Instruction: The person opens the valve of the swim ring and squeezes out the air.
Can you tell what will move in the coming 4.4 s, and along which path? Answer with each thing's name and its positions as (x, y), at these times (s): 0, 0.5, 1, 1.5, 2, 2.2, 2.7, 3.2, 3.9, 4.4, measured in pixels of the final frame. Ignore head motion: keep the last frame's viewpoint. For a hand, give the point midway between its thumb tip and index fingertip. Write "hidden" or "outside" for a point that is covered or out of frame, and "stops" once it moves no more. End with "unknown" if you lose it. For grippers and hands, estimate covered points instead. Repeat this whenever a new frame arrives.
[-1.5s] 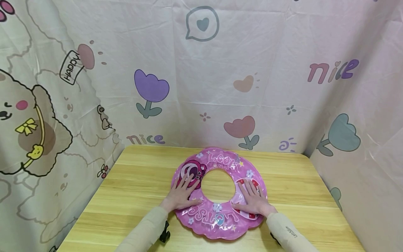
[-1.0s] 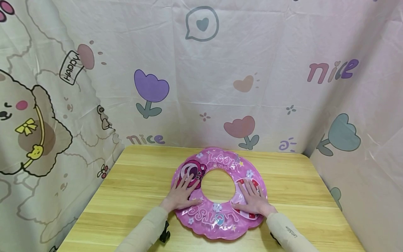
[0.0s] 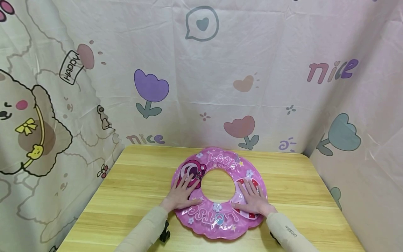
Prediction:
right hand: (233, 195) (232, 195) (233, 195) (233, 195) (232, 198) (232, 200) (234, 199) (238, 182) stops

